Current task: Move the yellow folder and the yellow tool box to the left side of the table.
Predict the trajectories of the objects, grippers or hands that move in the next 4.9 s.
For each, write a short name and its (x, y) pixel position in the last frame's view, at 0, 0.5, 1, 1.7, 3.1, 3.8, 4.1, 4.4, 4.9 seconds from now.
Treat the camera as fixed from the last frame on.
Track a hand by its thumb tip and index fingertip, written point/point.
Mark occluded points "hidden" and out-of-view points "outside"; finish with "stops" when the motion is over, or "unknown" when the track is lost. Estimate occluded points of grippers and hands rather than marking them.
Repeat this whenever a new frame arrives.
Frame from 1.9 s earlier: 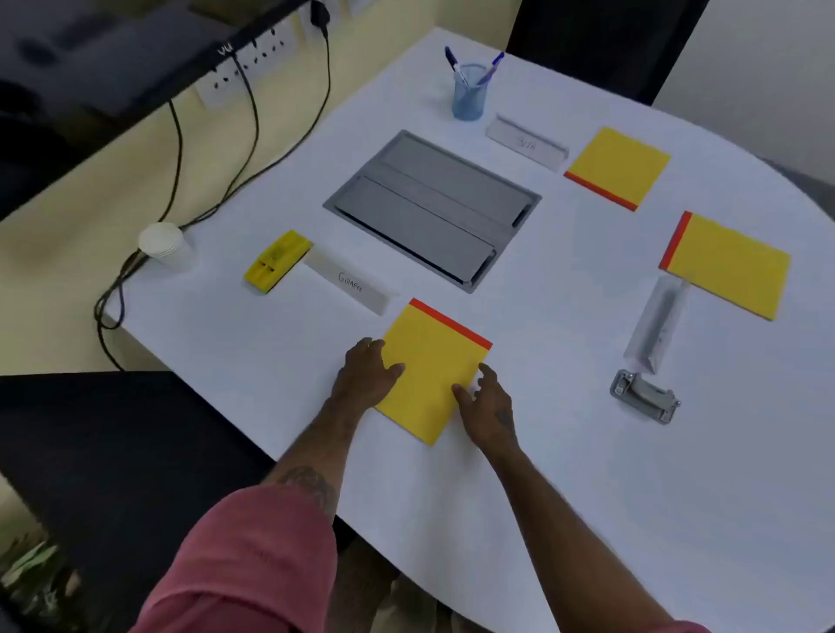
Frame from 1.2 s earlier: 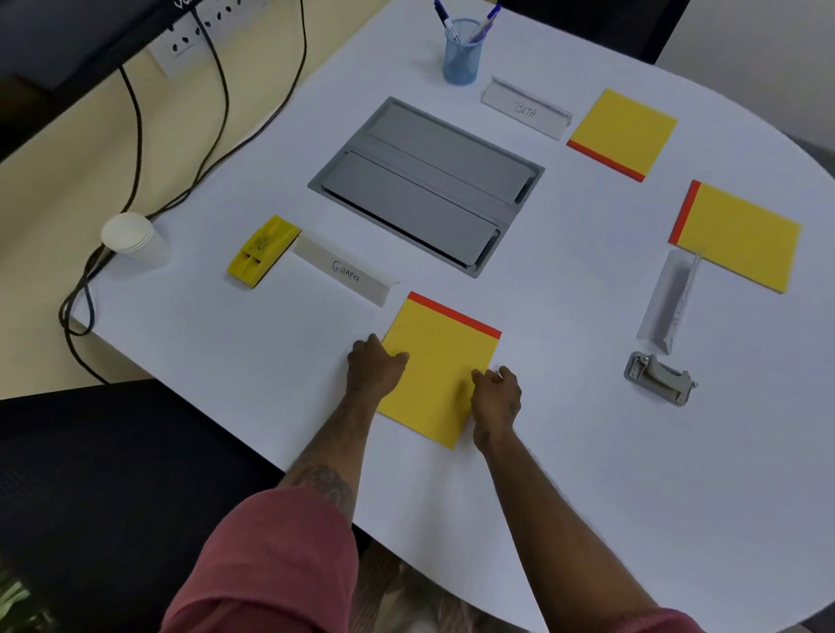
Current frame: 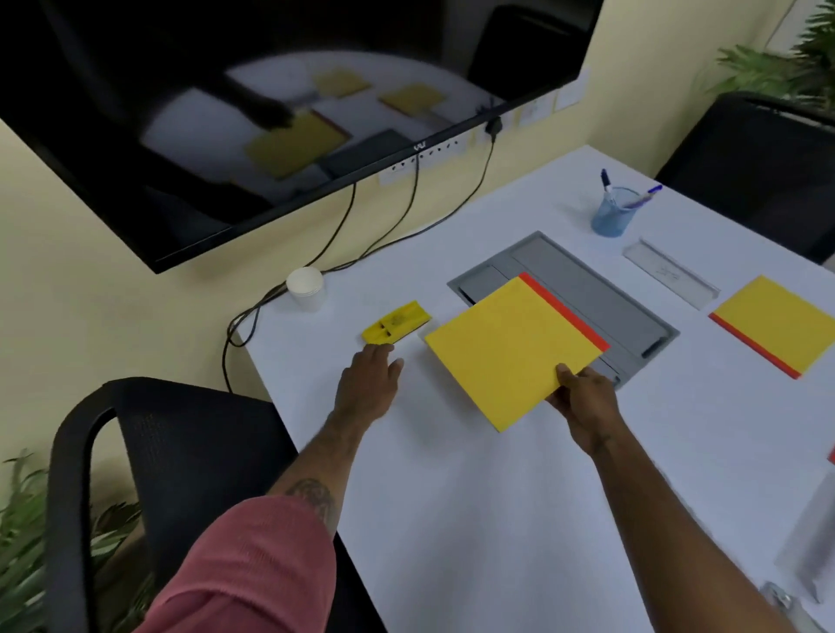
yellow folder with red spine: (514, 350) (450, 278) (409, 276) (390, 277) (382, 285) stops
small yellow tool box: (395, 325) (395, 325) (395, 325) (395, 325) (391, 331) (430, 255) (435, 257) (433, 256) (429, 252)
left hand: (398, 362)/(389, 349) (383, 373)/(344, 347) (385, 378)/(346, 353) (384, 377)/(346, 353) (385, 378)/(347, 355) (397, 320)/(382, 300) stops
right hand: (561, 370)/(553, 363) (479, 290)/(473, 283) (427, 277)/(429, 277) (419, 279)/(432, 272) (405, 333)/(381, 313) (431, 262)/(438, 241) (436, 261)/(445, 252) (427, 261)/(441, 252) (416, 257)/(438, 243)

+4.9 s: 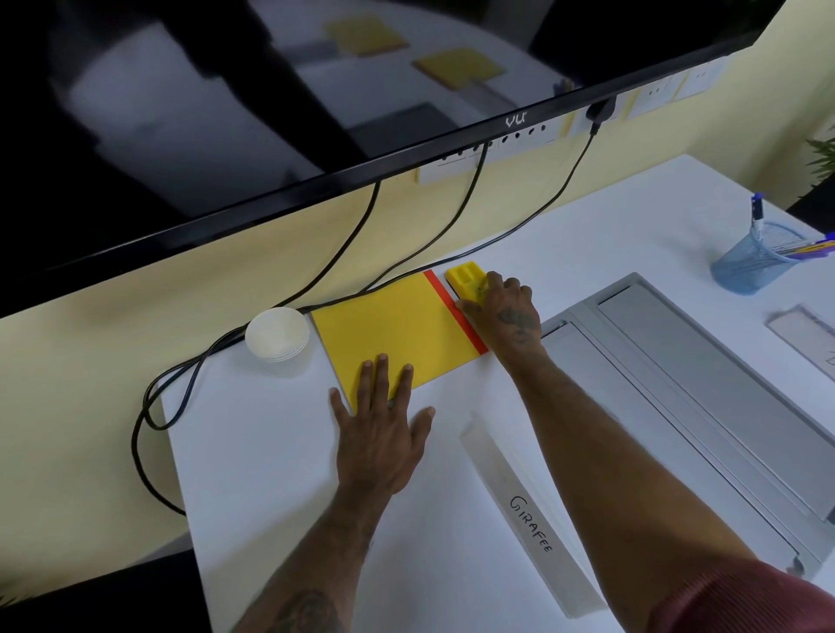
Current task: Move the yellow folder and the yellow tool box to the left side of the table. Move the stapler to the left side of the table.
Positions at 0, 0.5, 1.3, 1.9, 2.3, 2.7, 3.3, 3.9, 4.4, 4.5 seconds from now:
left hand: (427, 411)/(400, 366) (432, 421)/(402, 370) outside unknown
right hand: (460, 299)/(493, 279) (510, 344)/(539, 309) outside unknown

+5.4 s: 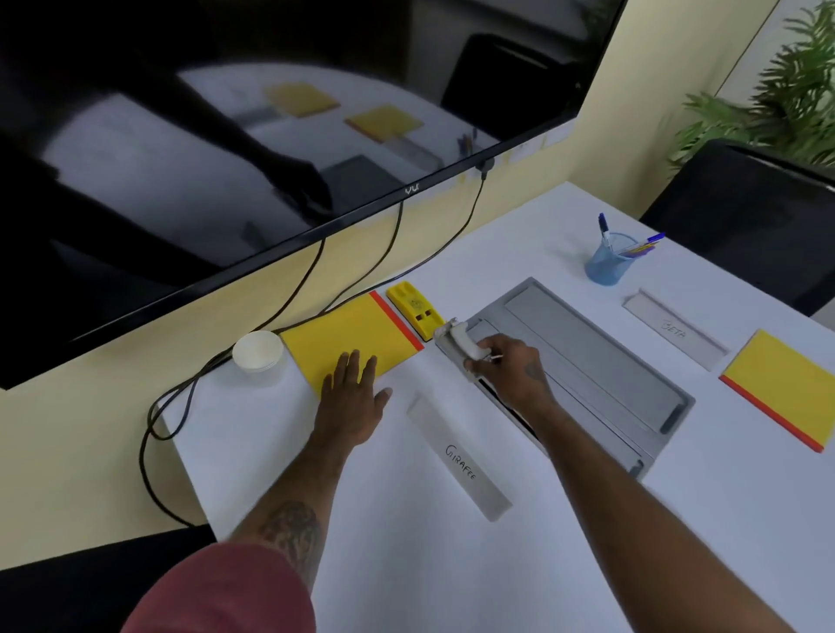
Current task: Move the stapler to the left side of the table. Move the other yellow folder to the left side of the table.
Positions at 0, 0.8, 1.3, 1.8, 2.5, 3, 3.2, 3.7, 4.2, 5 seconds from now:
grey metal stapler (hole punch): (463, 346) (458, 301) (445, 299) stops
left hand: (386, 388)/(369, 355) (387, 397)/(364, 370) (386, 397)/(363, 371) (386, 398)/(363, 369) (392, 411)/(364, 382) (558, 478)/(517, 415) (724, 562)/(658, 473) outside outside outside
right hand: (470, 364)/(476, 352) (460, 311)/(470, 303) (445, 307)/(455, 302) (440, 305)/(452, 288) (490, 377)/(510, 343) (704, 502)/(730, 443) outside outside outside outside

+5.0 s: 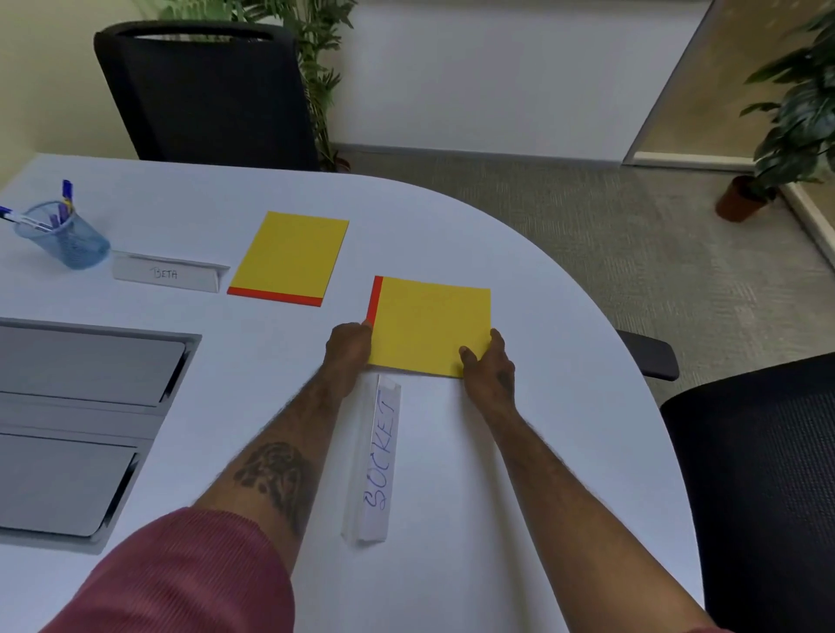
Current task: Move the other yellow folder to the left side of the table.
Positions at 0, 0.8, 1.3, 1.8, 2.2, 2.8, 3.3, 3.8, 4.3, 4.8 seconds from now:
yellow folder with red spine: (429, 326) (449, 312) (391, 358) (105, 420) outside outside outside outside outside outside
left hand: (365, 324)/(374, 337) (384, 267)/(386, 264) (246, 250)/(274, 259) outside outside outside outside outside outside outside
right hand: (468, 346)/(497, 331) (498, 286)/(529, 273) (449, 291)/(444, 302) (91, 382)/(96, 401) outside outside outside outside outside outside

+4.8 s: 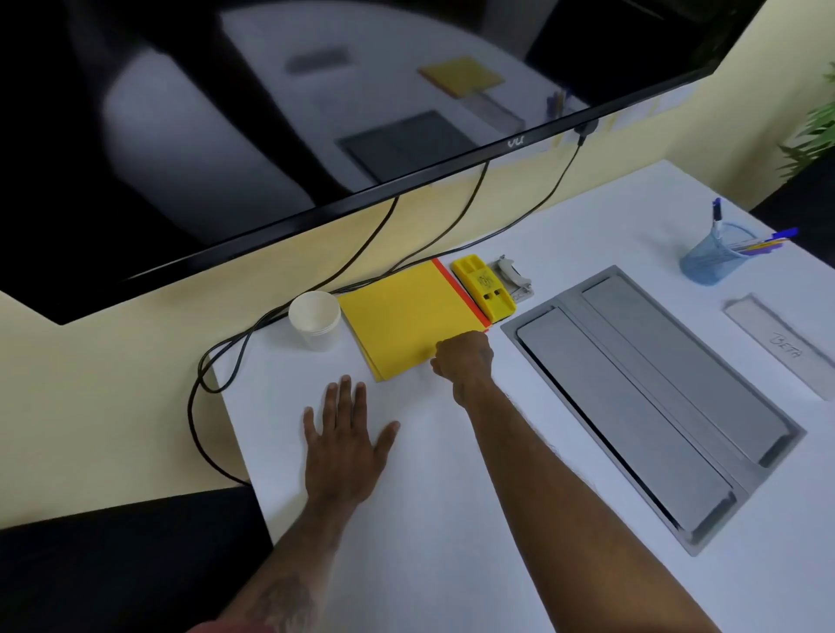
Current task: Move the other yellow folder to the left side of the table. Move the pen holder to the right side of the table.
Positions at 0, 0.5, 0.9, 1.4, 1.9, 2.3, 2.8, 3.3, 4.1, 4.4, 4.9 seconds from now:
left hand: (391, 426)/(356, 391) (419, 452)/(381, 394) (652, 584)/(574, 447) outside unknown
right hand: (443, 350)/(444, 352) (513, 444)/(548, 393) outside/(822, 546) unknown

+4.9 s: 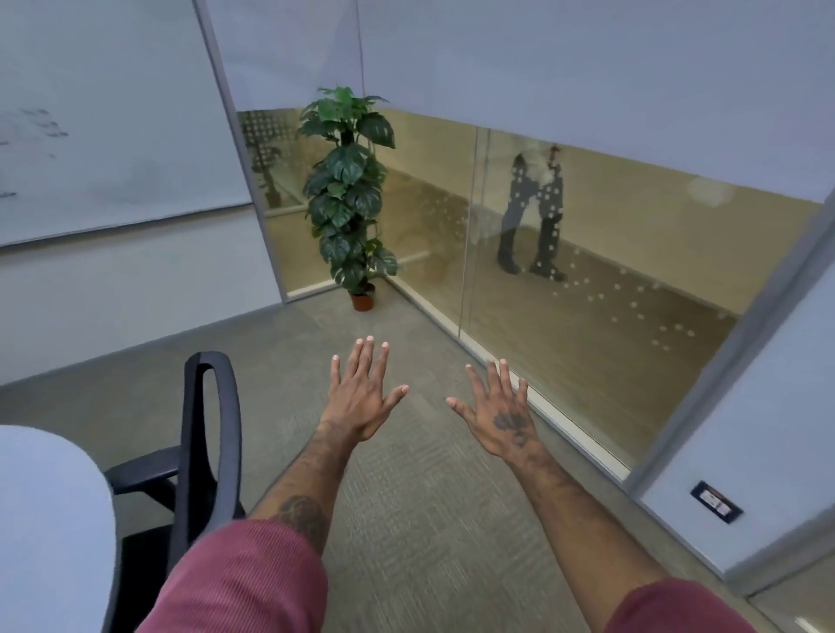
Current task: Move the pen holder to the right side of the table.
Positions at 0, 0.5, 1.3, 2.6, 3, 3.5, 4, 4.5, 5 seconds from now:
left hand: (404, 384)/(382, 341) (383, 331)/(355, 302) (286, 270)/(260, 251) (166, 237)/(133, 228) (116, 234)/(80, 227) (61, 226)/(22, 222) outside outside outside
right hand: (453, 397)/(473, 363) (421, 331)/(432, 307) (319, 268)/(330, 256) (196, 233)/(196, 223) (145, 231)/(146, 223) (89, 223)/(85, 219) (17, 221)/(8, 222) outside outside

